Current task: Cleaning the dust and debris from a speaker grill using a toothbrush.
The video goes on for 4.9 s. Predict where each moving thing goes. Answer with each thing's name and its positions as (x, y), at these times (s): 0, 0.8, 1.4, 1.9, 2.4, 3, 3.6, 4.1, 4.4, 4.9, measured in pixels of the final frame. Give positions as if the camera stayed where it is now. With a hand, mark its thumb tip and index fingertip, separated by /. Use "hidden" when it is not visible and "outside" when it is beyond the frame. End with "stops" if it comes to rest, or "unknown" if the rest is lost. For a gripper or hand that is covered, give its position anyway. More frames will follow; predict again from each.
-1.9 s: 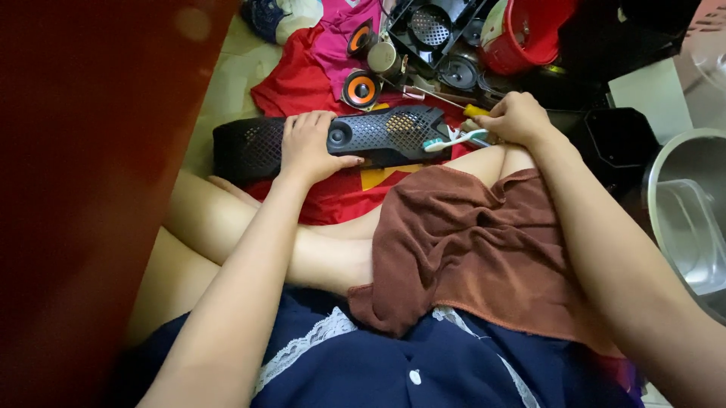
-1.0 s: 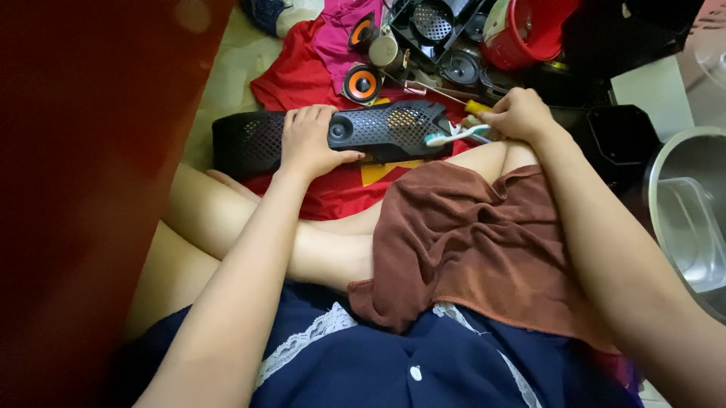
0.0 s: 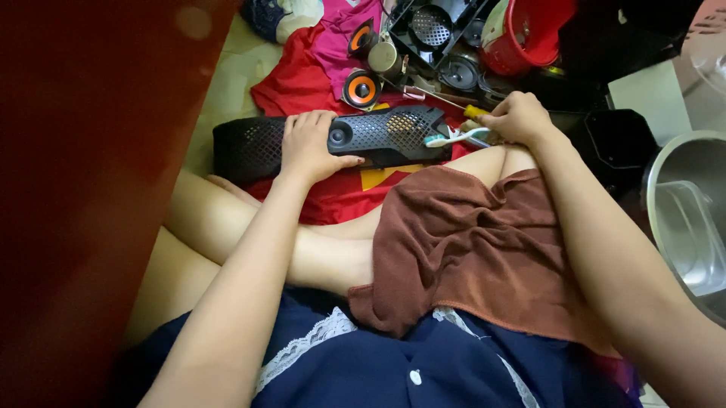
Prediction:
white and teal toothbrush: (474, 131) (470, 139) (472, 113) (393, 143) (385, 156) (423, 139) (398, 151) (396, 152) (400, 149) (401, 147)
long black speaker grill: (335, 137) (336, 136) (335, 131) (349, 131) (353, 131) (359, 139) stops
left hand: (359, 161)/(336, 117) (360, 161)/(337, 118) (360, 155)/(333, 113) (360, 158)/(326, 101) (362, 153)/(327, 108) (369, 162)/(338, 115) (361, 161)/(327, 113) stops
right hand: (481, 123)/(486, 124) (475, 126)/(481, 129) (477, 94)/(496, 123) (407, 161)/(400, 160) (398, 175)/(390, 163) (437, 154)/(431, 142) (413, 164)/(407, 156) (413, 164)/(406, 155) (416, 164)/(410, 154) (417, 161)/(412, 152)

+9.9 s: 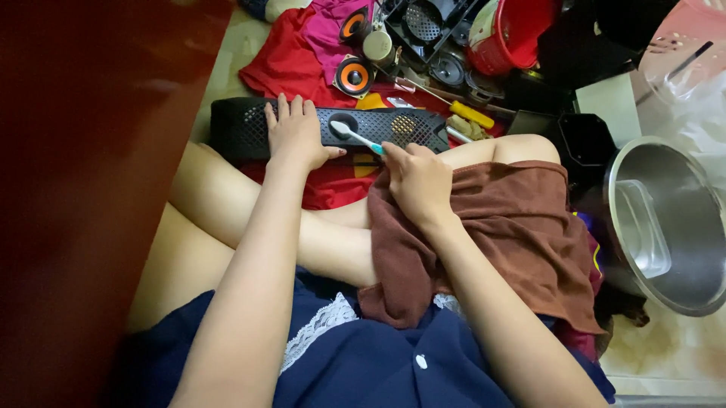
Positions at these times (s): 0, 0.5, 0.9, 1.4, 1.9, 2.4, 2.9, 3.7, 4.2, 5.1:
white and teal toothbrush: (373, 146) (373, 146) (370, 146) (370, 147) (374, 149) (382, 146) (391, 126) (395, 139) (374, 152) (355, 158)
long black speaker grill: (336, 128) (335, 128) (334, 127) (334, 128) (336, 127) (339, 129) (372, 93) (375, 111) (376, 109) (390, 105)
left hand: (337, 150)/(308, 101) (336, 150)/(307, 102) (336, 150)/(307, 101) (334, 150)/(307, 101) (324, 169)/(306, 101) (310, 172)/(306, 110) (364, 153)/(324, 93) (324, 188)/(283, 109) (322, 174)/(251, 128) (289, 116)/(276, 133)
right hand: (388, 156)/(385, 150) (387, 156)/(383, 148) (385, 156)/(383, 149) (385, 156)/(381, 150) (387, 159)/(384, 154) (394, 158)/(391, 150) (399, 144)/(401, 139) (409, 160)/(397, 143) (377, 186)/(368, 170) (348, 179)/(345, 179)

